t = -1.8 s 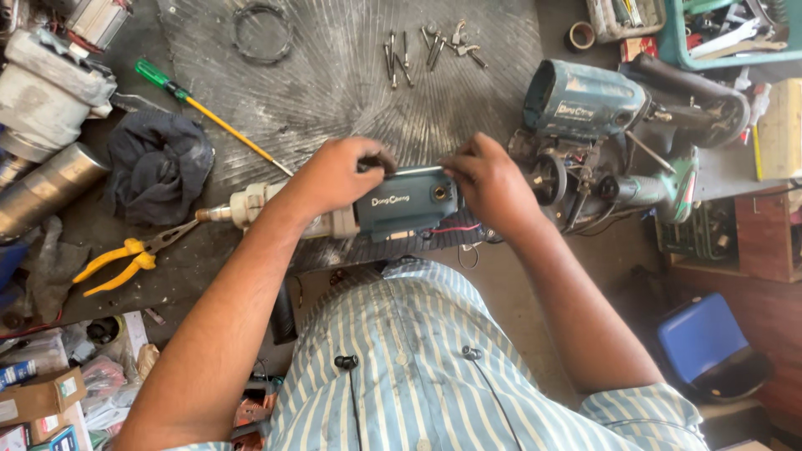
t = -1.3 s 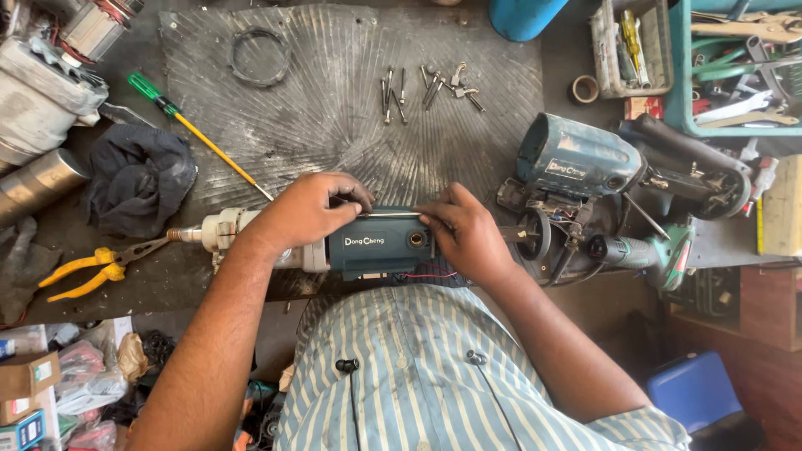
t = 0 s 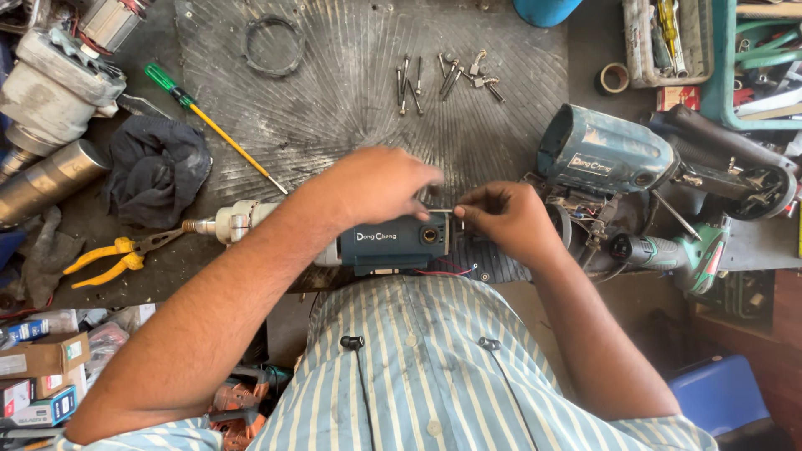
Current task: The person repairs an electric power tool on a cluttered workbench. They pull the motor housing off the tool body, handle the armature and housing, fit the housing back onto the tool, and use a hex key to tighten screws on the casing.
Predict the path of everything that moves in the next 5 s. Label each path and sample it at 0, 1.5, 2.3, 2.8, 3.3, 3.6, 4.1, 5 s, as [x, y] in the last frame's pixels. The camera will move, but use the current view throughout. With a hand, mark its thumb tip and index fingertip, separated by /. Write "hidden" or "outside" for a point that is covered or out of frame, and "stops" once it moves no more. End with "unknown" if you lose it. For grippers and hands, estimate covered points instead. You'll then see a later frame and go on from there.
long silver hex key: [429, 210] [445, 208] [436, 204] [439, 203] [443, 203] [438, 205] [448, 205] [450, 203]
left hand: [424, 219]/[419, 195] [452, 213]/[443, 196] [446, 217]/[439, 191] [448, 214]/[438, 192] [444, 206]/[436, 198] [442, 215]/[438, 194] [438, 209]/[435, 205] [436, 210]/[433, 197]
right hand: [460, 210]/[462, 203] [468, 204]/[470, 198] [463, 208]/[461, 198] [464, 211]/[463, 198] [462, 219]/[462, 203] [464, 216]/[460, 204] [471, 222]/[474, 204] [478, 203]/[461, 190]

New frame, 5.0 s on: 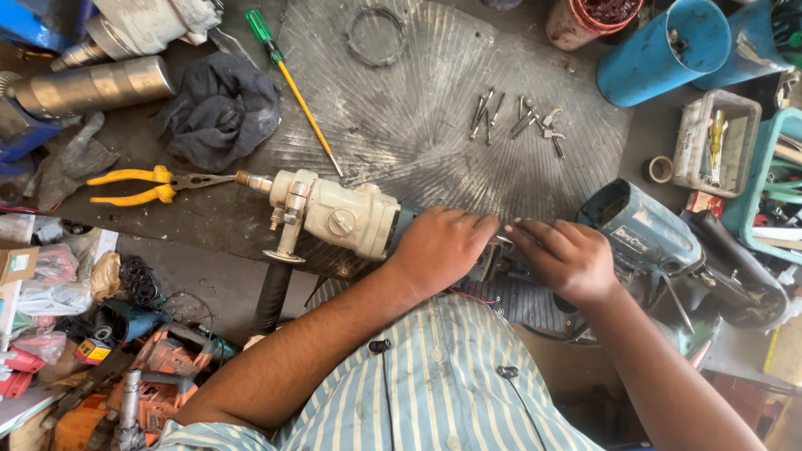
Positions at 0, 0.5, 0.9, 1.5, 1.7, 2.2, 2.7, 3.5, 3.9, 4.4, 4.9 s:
long silver hex key: [499, 237] [498, 240] [496, 236] [494, 237] [496, 235] [495, 234] [494, 235] [486, 232] [477, 227] [451, 225] [467, 222]
left hand: [484, 239]/[485, 227] [481, 241]/[487, 227] [484, 239]/[485, 229] [478, 236]/[478, 232] [478, 235]/[479, 229] [481, 236]/[478, 231] [478, 237]/[477, 235] [463, 234]/[463, 230] [452, 228]/[456, 223] [398, 187]/[405, 169] [467, 233]/[467, 217]
right hand: [524, 245]/[514, 229] [512, 257]/[518, 237] [505, 246]/[531, 222] [502, 231]/[513, 235] [502, 236]/[518, 225] [506, 266]/[521, 233] [504, 247]/[520, 229] [499, 234]/[520, 234] [505, 261]/[511, 228] [498, 225]/[508, 230] [494, 226]/[512, 271]

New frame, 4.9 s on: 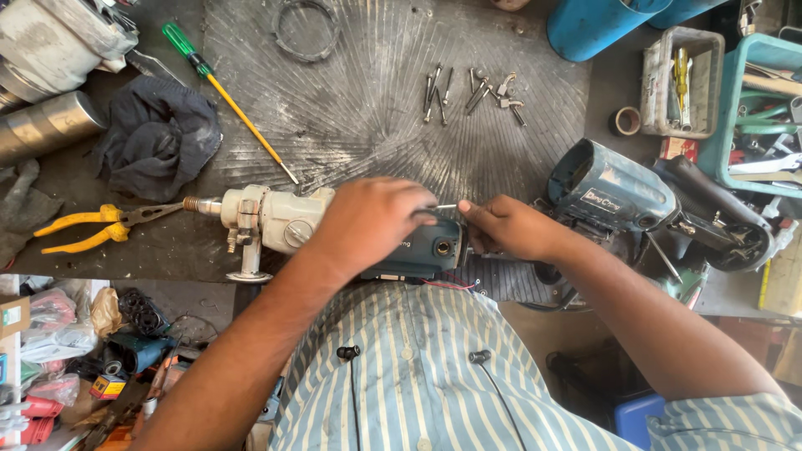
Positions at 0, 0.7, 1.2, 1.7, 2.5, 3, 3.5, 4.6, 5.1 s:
long silver hex key: [432, 208] [422, 214] [430, 218] [417, 209] [450, 217] [443, 212] [437, 219] [503, 216] [440, 280]
left hand: [431, 221]/[428, 204] [367, 196]/[340, 67] [409, 212]/[418, 187] [344, 198]/[342, 164] [442, 222]/[435, 215] [427, 211]/[441, 190] [238, 313]/[265, 291] [417, 85]/[421, 75] [450, 91]/[452, 89]
right hand: [461, 207]/[487, 249] [462, 207]/[481, 218] [465, 232]/[486, 206] [460, 210]/[490, 229] [465, 238]/[468, 211] [464, 216]/[478, 215] [483, 224]/[490, 222] [565, 207]/[545, 209] [483, 310]/[480, 298]

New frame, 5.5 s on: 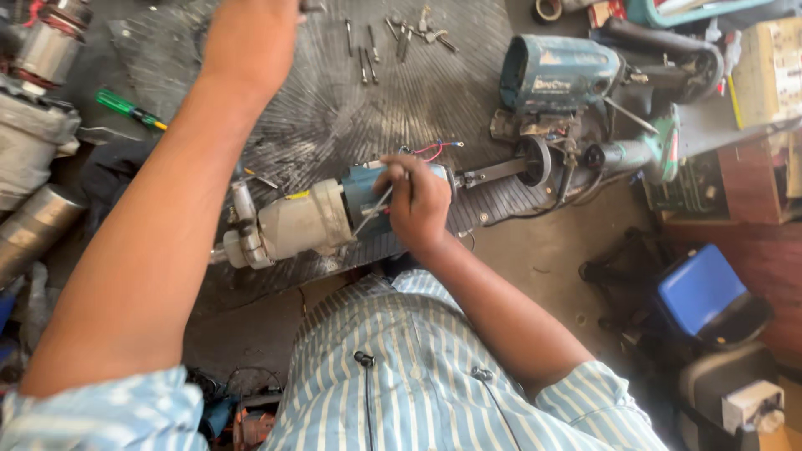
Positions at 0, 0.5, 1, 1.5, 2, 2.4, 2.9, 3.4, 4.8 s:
long silver hex key: [376, 209] [375, 185] [405, 253] [419, 246] [428, 237] [427, 236] [407, 233] [421, 230] [413, 237]
long steel bolt: [355, 155] [357, 265] [344, 262] [360, 256] [369, 237] [367, 238] hidden hidden hidden
right hand: [398, 161]/[385, 154] [409, 161]/[401, 139] [457, 253]/[443, 246] [463, 245]/[458, 237] [472, 240]/[466, 230] [466, 236]/[461, 225] [440, 224]/[438, 226] [463, 244]/[462, 222] [444, 217]/[429, 209]

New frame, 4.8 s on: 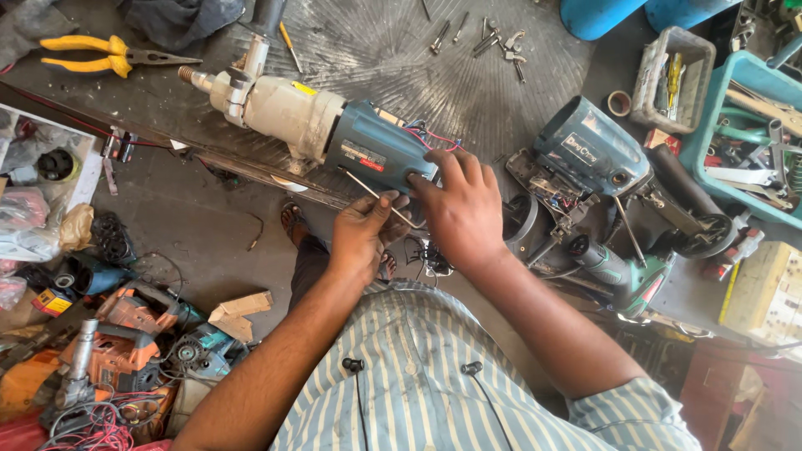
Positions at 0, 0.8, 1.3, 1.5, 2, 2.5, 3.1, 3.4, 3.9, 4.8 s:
left hand: [391, 185]/[401, 184] [393, 186]/[393, 196] [387, 188]/[402, 189] [397, 190]/[403, 194] [392, 187]/[399, 185] [397, 188]/[386, 199] [396, 190]/[391, 196] [387, 190]/[400, 185] [393, 181]/[385, 192] [385, 189]/[390, 189]
right hand: [417, 195]/[410, 178] [427, 241]/[441, 219] [423, 209]/[419, 225] [429, 210]/[429, 226] [415, 216]/[413, 218] [409, 244]/[430, 211] [408, 224]/[410, 244] [412, 211]/[413, 236] [406, 242]/[420, 214] [421, 204]/[416, 225]

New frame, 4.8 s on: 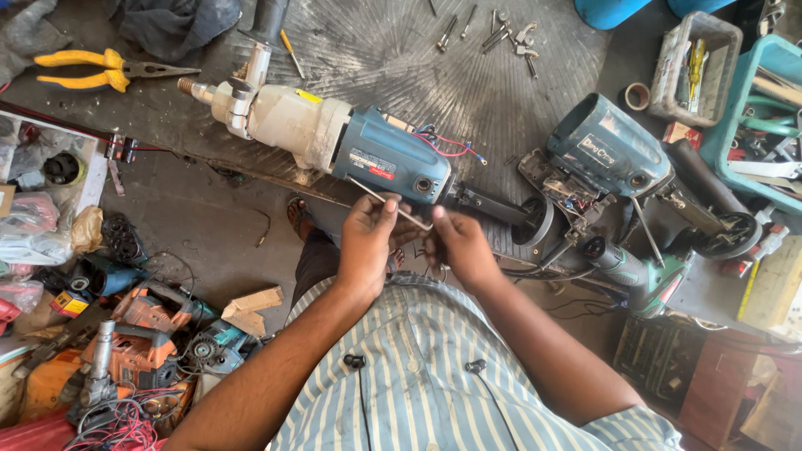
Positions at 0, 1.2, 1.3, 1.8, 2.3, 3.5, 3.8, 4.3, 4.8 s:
long silver hex key: [388, 204] [393, 215] [393, 217] [406, 228] hidden [374, 41] stops
left hand: [394, 197]/[399, 196] [337, 189]/[337, 111] [338, 187]/[335, 115] [346, 205]/[358, 144] [394, 88]/[413, 93] [401, 218]/[421, 201] [408, 214]/[424, 193] [414, 205]/[422, 190] [416, 191]/[421, 175]
right hand: [431, 209]/[426, 230] [429, 220]/[425, 247] [431, 224]/[421, 253] [446, 238]/[428, 248] [497, 127]/[506, 104] [409, 230]/[420, 227] [410, 229]/[437, 218] [411, 226]/[441, 166] [411, 209]/[444, 162]

